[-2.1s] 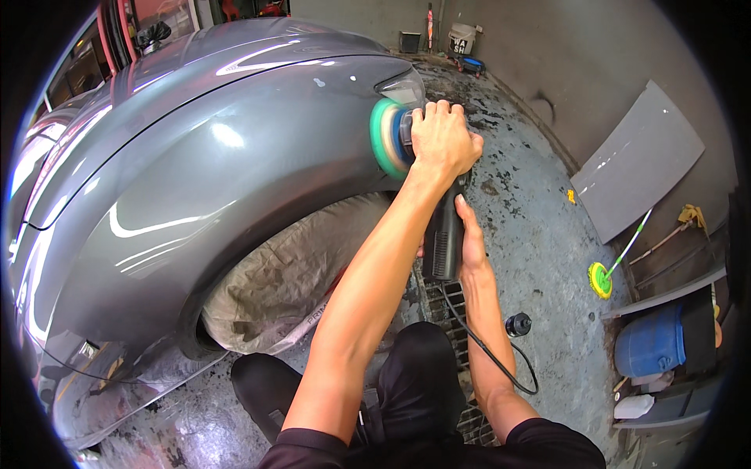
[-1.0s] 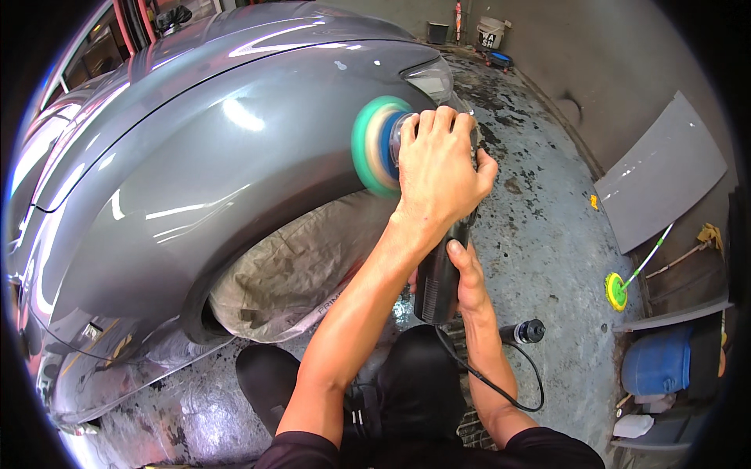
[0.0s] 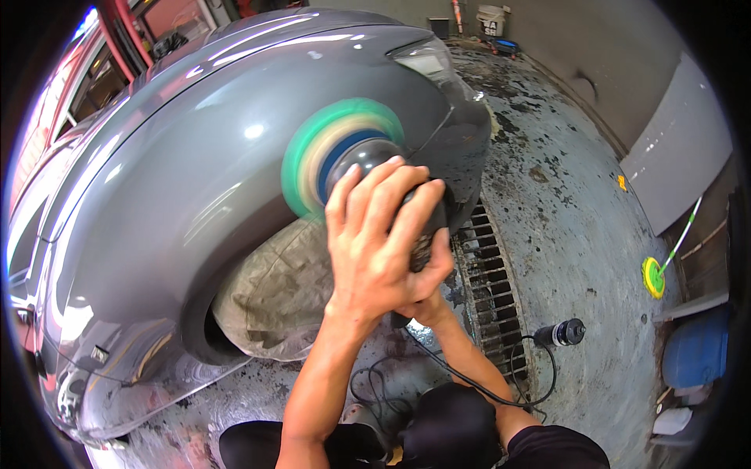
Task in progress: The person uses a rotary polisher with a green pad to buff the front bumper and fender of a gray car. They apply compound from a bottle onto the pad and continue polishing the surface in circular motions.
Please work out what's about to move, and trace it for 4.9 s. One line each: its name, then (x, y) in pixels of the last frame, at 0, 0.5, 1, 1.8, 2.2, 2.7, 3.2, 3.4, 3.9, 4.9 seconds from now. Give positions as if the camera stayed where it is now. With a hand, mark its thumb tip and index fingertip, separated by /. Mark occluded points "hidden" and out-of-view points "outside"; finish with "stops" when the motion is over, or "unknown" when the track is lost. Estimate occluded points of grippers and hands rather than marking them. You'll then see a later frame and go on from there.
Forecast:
black rotary polisher with green pad: (381, 205) (343, 217) (323, 233) (274, 275) (252, 296) (247, 300) (245, 299) (264, 282) (270, 273) (334, 224)
left hand: (432, 235)/(437, 187) (398, 259)/(393, 207) (371, 286)/(359, 236) (298, 349)/(272, 313) (274, 369)/(245, 340) (271, 376)/(234, 346) (272, 373)/(237, 342) (296, 359)/(266, 319) (306, 345)/(279, 302) (373, 297)/(355, 249)
right hand: (384, 303)/(394, 243) (369, 324)/(370, 258) (363, 306)/(351, 267) (339, 359)/(320, 300) (333, 368)/(302, 306) (327, 370)/(295, 311) (327, 369)/(300, 312) (329, 366)/(315, 308) (331, 342)/(315, 292) (377, 293)/(369, 241)

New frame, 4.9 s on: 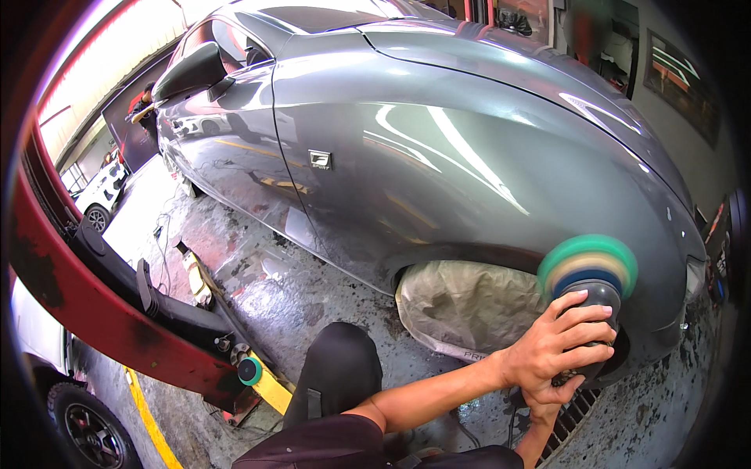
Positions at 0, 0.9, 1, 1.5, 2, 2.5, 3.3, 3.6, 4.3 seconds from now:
black rotary polisher with green pad: (583, 314) (607, 328) (608, 331) (613, 340) (633, 356) (623, 367) (603, 339) (599, 327) (571, 297)
left hand: (571, 380)/(606, 352) (599, 391)/(634, 367) (604, 391)/(638, 367) (613, 392)/(644, 371) (659, 392)/(681, 355) (658, 392)/(683, 349) (643, 375)/(672, 328) (631, 369)/(668, 317) (576, 345)/(613, 282)
right hand: (540, 372)/(565, 337) (555, 385)/(581, 351) (560, 385)/(585, 351) (563, 389)/(589, 353) (589, 415)/(590, 385) (616, 401)/(586, 386) (575, 393)/(556, 372) (550, 391)/(548, 364) (482, 382)/(518, 339)

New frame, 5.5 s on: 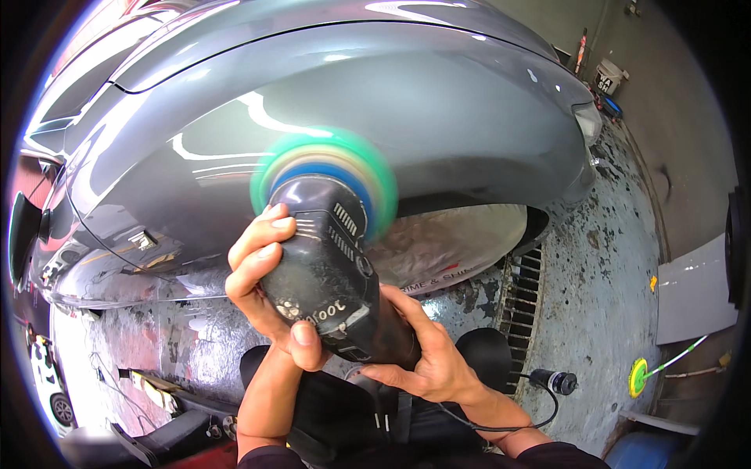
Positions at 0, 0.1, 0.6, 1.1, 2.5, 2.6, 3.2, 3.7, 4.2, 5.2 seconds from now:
black rotary polisher with green pad: (326, 260) (331, 254) (371, 245) (404, 247) (336, 241) (376, 220) (576, 183) (382, 155) (364, 67) (572, 124)
left hand: (308, 332)/(266, 249) (313, 327)/(269, 239) (362, 326)/(316, 234) (411, 318)/(401, 238) (270, 245)/(225, 144) (315, 182)/(276, 94) (597, 93)/(562, 59) (308, 29)/(307, 8) (362, 0)/outside (589, 97)/(578, 58)
right hand: (366, 374)/(381, 284) (368, 371)/(384, 279) (392, 364)/(407, 273) (411, 361)/(424, 281) (404, 387)/(402, 279) (426, 383)/(435, 267) (611, 289)/(597, 206) (444, 339)/(445, 173) (407, 321)/(429, 172) (601, 240)/(577, 208)

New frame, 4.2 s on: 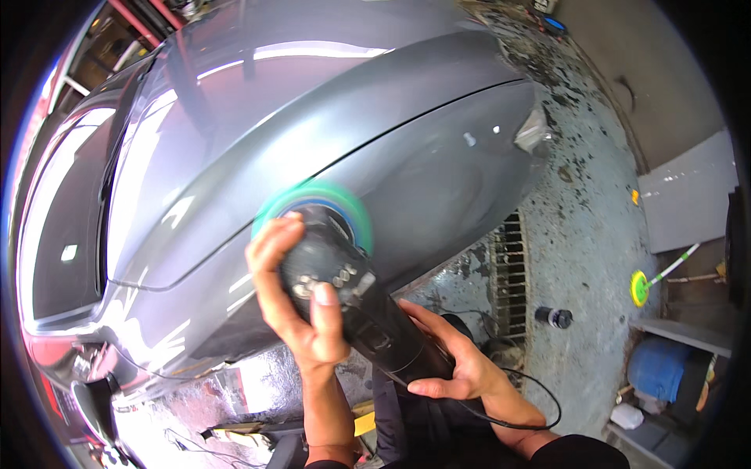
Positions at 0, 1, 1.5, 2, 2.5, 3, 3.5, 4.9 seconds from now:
black rotary polisher with green pad: (346, 291) (503, 192) (534, 159) (559, 128) (569, 116) (567, 127) (565, 129) (569, 115)
left hand: (331, 281)/(290, 224) (516, 176)/(507, 126) (549, 144)/(536, 106) (566, 112)/(551, 84) (574, 100)/(558, 76) (574, 110)/(554, 83) (578, 110)/(558, 83) (573, 100)/(555, 75)
right hand: (412, 393)/(401, 302) (524, 294)/(519, 237) (570, 249)/(546, 210) (605, 193)/(573, 174) (614, 169)/(584, 159) (615, 189)/(584, 167) (611, 193)/(580, 168) (614, 166)/(582, 152)

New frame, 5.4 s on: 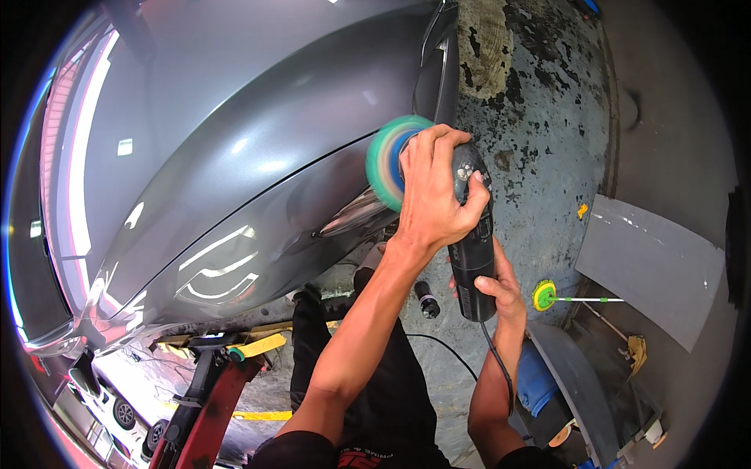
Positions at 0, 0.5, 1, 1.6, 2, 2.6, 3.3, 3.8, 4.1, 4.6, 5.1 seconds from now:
black rotary polisher with green pad: (455, 199) (431, 216) (394, 230) (365, 243) (396, 233) (431, 212) (408, 218) (432, 212) (397, 234) (334, 260) (275, 287)
left hand: (472, 180)/(463, 137) (448, 211)/(442, 164) (411, 242)/(400, 192) (376, 258)/(359, 213) (407, 242)/(397, 196) (447, 208)/(439, 161) (425, 224)/(413, 176) (457, 207)/(462, 163) (426, 240)/(430, 211) (350, 273)/(345, 244) (274, 304)/(261, 280)
right hand: (478, 280)/(470, 231) (437, 298)/(438, 246) (402, 315)/(402, 273) (380, 328)/(381, 279) (401, 313)/(401, 268) (438, 292)/(433, 253) (420, 306)/(415, 264) (432, 290)/(428, 268) (394, 314)/(394, 289) (350, 336)/(350, 294) (305, 355)/(309, 311)

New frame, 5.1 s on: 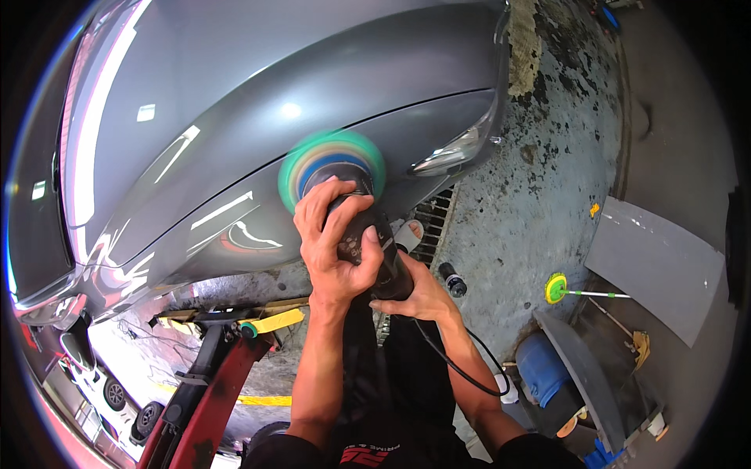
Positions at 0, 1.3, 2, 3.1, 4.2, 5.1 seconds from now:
black rotary polisher with green pad: (358, 223) (376, 218) (321, 244) (456, 175) (502, 159) (514, 152)
left hand: (369, 233)/(364, 201) (369, 224)/(340, 204) (307, 269)/(281, 251) (456, 183)/(421, 172) (524, 157)/(500, 146) (542, 147)/(524, 134)
right hand: (373, 307)/(376, 260) (450, 275)/(430, 214) (411, 295)/(386, 228) (530, 217)/(489, 170) (559, 199)/(526, 166) (565, 191)/(534, 164)

